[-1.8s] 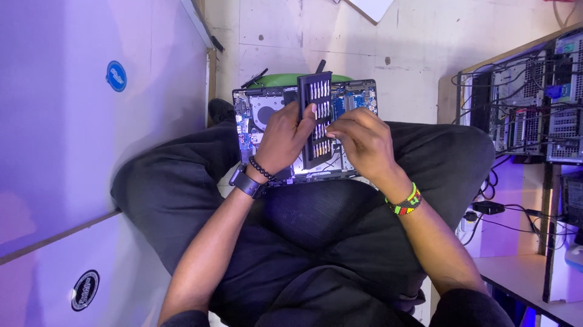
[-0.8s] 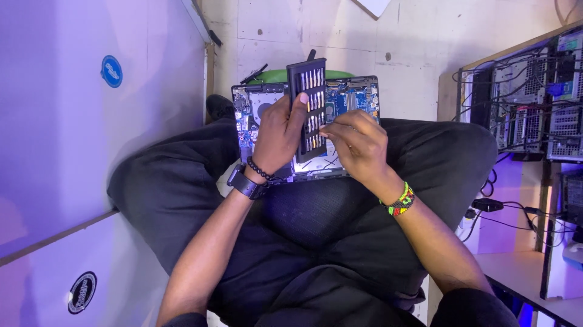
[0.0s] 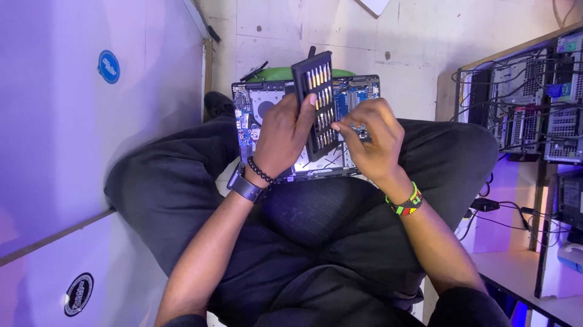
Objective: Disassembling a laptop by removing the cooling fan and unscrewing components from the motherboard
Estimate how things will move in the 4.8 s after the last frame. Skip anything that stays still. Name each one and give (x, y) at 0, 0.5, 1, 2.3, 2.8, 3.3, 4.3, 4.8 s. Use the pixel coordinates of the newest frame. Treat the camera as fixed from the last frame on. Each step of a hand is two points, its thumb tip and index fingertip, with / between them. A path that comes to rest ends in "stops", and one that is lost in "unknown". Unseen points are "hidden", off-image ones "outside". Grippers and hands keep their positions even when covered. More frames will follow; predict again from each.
black screwdriver bit tray: (318, 105) (326, 107) (328, 107) (331, 107) (333, 109) (330, 109) (271, 73) (277, 75)
black precision screwdriver: (312, 53) (317, 62) (318, 63) (318, 80) (320, 78) (322, 62) hidden hidden
left hand: (313, 95)/(311, 120) (324, 106)/(316, 121) (326, 106)/(316, 122) (328, 113)/(318, 119) (331, 116)/(320, 115) (325, 108)/(322, 122) (251, 69)/(261, 96) (246, 75)/(269, 74)
right hand: (336, 119)/(342, 122) (345, 131)/(342, 144) (340, 134)/(337, 146) (334, 133)/(336, 146) (332, 133)/(333, 146) (335, 130)/(337, 146) (362, 116)/(367, 115) (355, 147)/(359, 145)

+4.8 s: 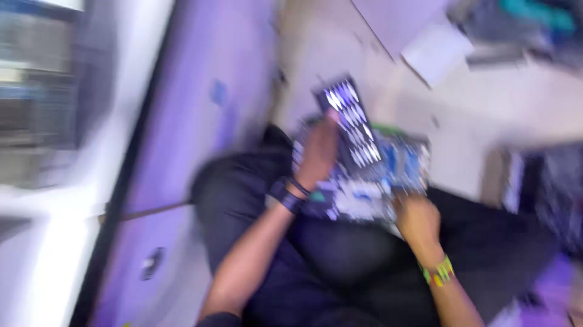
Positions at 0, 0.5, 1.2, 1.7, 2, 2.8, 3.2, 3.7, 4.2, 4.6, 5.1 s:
black screwdriver bit tray: (352, 127) (354, 139) (373, 160) (381, 180) (383, 182) (385, 187) (384, 191) (391, 202) (386, 209) (395, 212) (374, 191)
black precision screwdriver: hidden hidden (387, 112) (407, 133) (409, 138) hidden hidden hidden hidden hidden (469, 183)
small silver screwdriver bit: hidden (405, 193) (414, 182) (417, 187) (431, 187) (419, 189) (489, 184) (489, 185) (459, 181) (430, 188) (502, 188)
left hand: (330, 123)/(343, 126) (342, 125)/(341, 154) (361, 145)/(353, 173) (368, 160)/(365, 186) (371, 165)/(365, 189) (376, 170)/(369, 195) (379, 167)/(373, 197) (393, 180)/(382, 208) (389, 190)/(387, 212) (400, 196)/(401, 215) (378, 182)/(363, 201)
right hand: (397, 203)/(401, 203) (414, 200)/(412, 196) (424, 183)/(417, 175) (430, 188)/(416, 184) (429, 188)/(428, 184) (414, 187)/(422, 190) (504, 183)/(487, 185) (485, 180)/(489, 175) (456, 183)/(457, 183) (418, 184)/(419, 182) (497, 178)/(495, 177)

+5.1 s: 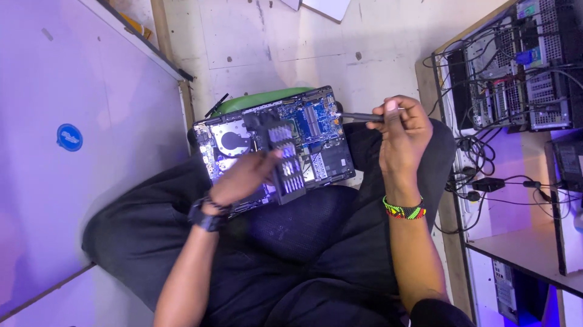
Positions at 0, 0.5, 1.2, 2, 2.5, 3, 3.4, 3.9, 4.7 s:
black screwdriver bit tray: (285, 162) (293, 174) (281, 180) (298, 169) (297, 169) (296, 169) (296, 173) (295, 172) (290, 178)
black precision screwdriver: (369, 117) (324, 140) (306, 146) (325, 131) (326, 127) (325, 127) (327, 128) (328, 126) (279, 161)
small silver screwdriver bit: (399, 110) (349, 124) hidden hidden hidden hidden hidden hidden (298, 157)
left hand: (281, 154)/(281, 176) (291, 163)/(283, 155) (282, 151)/(285, 143) (289, 182)/(285, 176) (285, 183)/(287, 181) (287, 183)/(284, 182) (279, 198)/(287, 179) (276, 197)/(286, 183) (267, 162)/(271, 154)
right hand: (392, 102)/(391, 101) (340, 120)/(340, 120) (327, 131)/(323, 131) (336, 123)/(333, 121) (341, 121)/(338, 120) (339, 120)/(337, 122) (341, 119)/(340, 122) (341, 119)/(340, 122) (283, 157)/(283, 148)

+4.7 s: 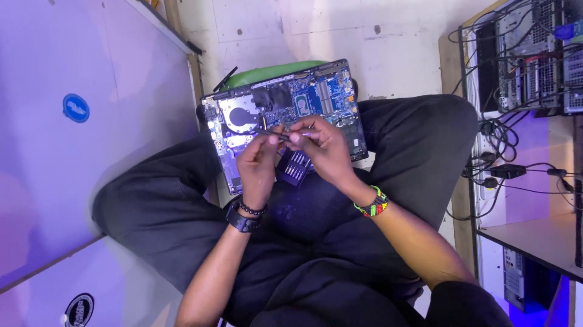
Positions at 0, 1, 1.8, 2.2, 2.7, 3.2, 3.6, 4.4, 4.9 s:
black precision screwdriver: (287, 137) (281, 152) (281, 156) (303, 118) (354, 53) (349, 56) (357, 61) (354, 64) (353, 65)
small silver screwdriver bit: (307, 134) (299, 140) hidden hidden (330, 67) (329, 67) (335, 72) stops
left hand: (275, 138)/(279, 130) (292, 150)/(297, 147) (291, 156)/(293, 140) (304, 130)/(304, 99) (318, 142)/(322, 131) stops
right hand: (292, 134)/(293, 124) (301, 132)/(300, 139) (306, 147)/(296, 147) (325, 128)/(314, 124) (338, 59)/(347, 54) (335, 56)/(344, 54) (342, 62)/(351, 61) (335, 64)/(350, 65) (336, 67)/(344, 65)

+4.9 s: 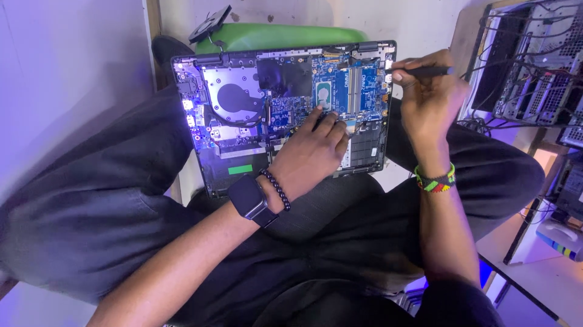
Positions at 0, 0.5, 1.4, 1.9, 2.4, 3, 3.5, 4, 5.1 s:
black precision screwdriver: (422, 72) (424, 69) hidden hidden hidden hidden hidden (437, 76) (432, 94)
small silver screwdriver bit: (388, 72) hidden hidden hidden hidden hidden hidden hidden (384, 116)
left hand: (331, 147)/(345, 132) (373, 97)/(412, 67) (451, 83)/(441, 77) (419, 84)/(436, 80) (464, 78)/(436, 67) (417, 84)/(461, 75) (468, 88)/(435, 72) (442, 74)/(449, 68) (378, 120)/(357, 134)
right hand: (394, 65)/(409, 68) (401, 66)/(404, 72) (425, 72)/(426, 88) (413, 83)/(412, 87) (414, 79)/(414, 88) (415, 81)/(420, 94) (426, 77)/(426, 81) (418, 76)/(424, 61) (408, 100)/(425, 90)

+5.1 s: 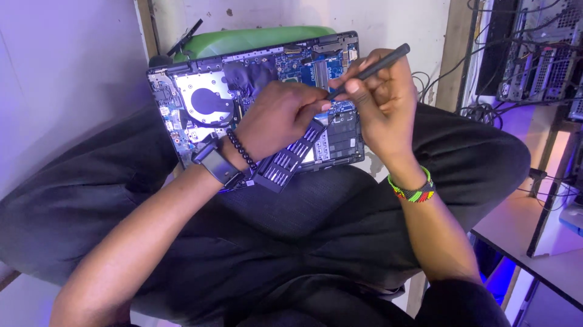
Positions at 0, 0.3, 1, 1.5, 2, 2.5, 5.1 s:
black screwdriver bit tray: (291, 157) (291, 157) (303, 155) (272, 237) outside (321, 266) hidden
black precision screwdriver: (370, 71) (388, 61) (353, 131) outside hidden hidden (386, 217)
small silver screwdriver bit: (329, 98) (326, 107) hidden hidden hidden hidden (370, 197)
left hand: (331, 104)/(313, 119) (307, 119)/(305, 132) (303, 184)/(282, 142) (313, 320)/(244, 168) unknown
right hand: (348, 79)/(363, 68) (371, 73)/(384, 59) (327, 150)/(333, 126) (516, 231)/(440, 203) unknown

